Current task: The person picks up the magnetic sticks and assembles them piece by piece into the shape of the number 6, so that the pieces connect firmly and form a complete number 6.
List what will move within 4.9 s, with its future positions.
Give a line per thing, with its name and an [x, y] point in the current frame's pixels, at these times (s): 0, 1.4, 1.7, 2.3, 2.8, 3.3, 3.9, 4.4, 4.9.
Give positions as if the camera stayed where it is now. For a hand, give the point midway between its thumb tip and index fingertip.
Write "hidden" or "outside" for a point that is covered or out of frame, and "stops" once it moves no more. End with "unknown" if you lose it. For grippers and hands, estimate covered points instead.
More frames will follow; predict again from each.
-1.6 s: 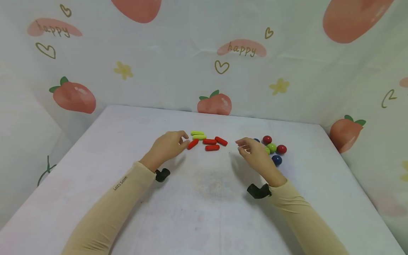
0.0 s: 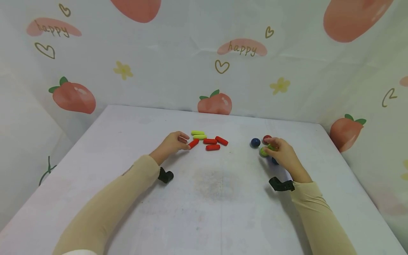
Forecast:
red magnetic stick: [193, 144] [194, 144] [194, 143] [198, 143] [209, 158] [211, 161] stops
left hand: [188, 143] [189, 146] [189, 146] [192, 144] [203, 160] [206, 162] stops

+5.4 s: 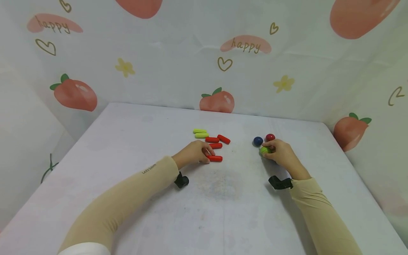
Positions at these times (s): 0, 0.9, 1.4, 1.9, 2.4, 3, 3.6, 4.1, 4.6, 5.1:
green magnetic ball: [263, 151] [258, 147] [242, 148] [232, 154] [228, 158] stops
right hand: [263, 151] [256, 147] [241, 147] [230, 154] [225, 157] [224, 157] [224, 157] [227, 155] [251, 142] [279, 144]

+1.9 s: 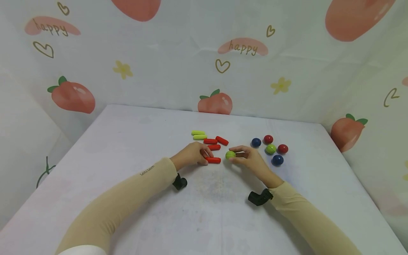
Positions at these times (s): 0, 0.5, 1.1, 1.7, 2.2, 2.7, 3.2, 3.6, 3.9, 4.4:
right hand: [228, 155] [224, 158] [223, 159] [222, 159] [225, 156] [249, 144] [276, 145] [279, 154] [277, 157] [275, 159]

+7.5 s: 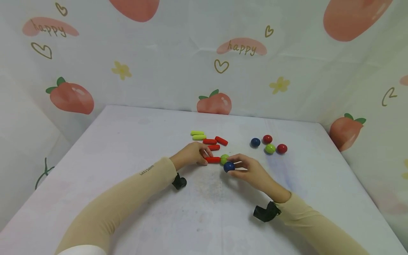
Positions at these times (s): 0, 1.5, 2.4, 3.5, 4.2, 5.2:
blue magnetic ball: [229, 167] [213, 170] [211, 170] [208, 169] stops
right hand: [226, 167] [210, 172] [210, 171] [222, 155] [222, 159] [222, 160]

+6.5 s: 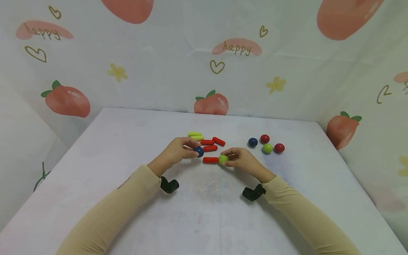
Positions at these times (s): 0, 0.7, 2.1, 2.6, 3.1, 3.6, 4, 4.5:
left hand: [197, 151] [197, 157] [197, 158] [196, 157] [193, 143] [191, 130] [189, 130] [189, 134]

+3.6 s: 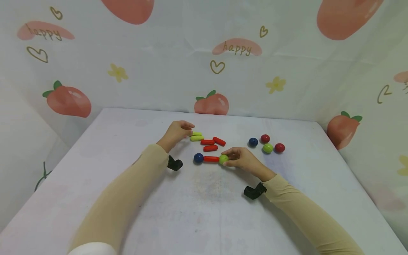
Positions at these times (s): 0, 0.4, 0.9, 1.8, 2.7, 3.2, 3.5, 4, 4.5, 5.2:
yellow magnetic stick: [196, 134] [196, 134] [195, 134] [195, 132] [191, 131] [192, 139] [192, 145] [190, 150] [189, 155] [189, 162]
left hand: [191, 130] [189, 130] [189, 134] [188, 133] [185, 132] [188, 140] [188, 145] [187, 150] [187, 155] [187, 164]

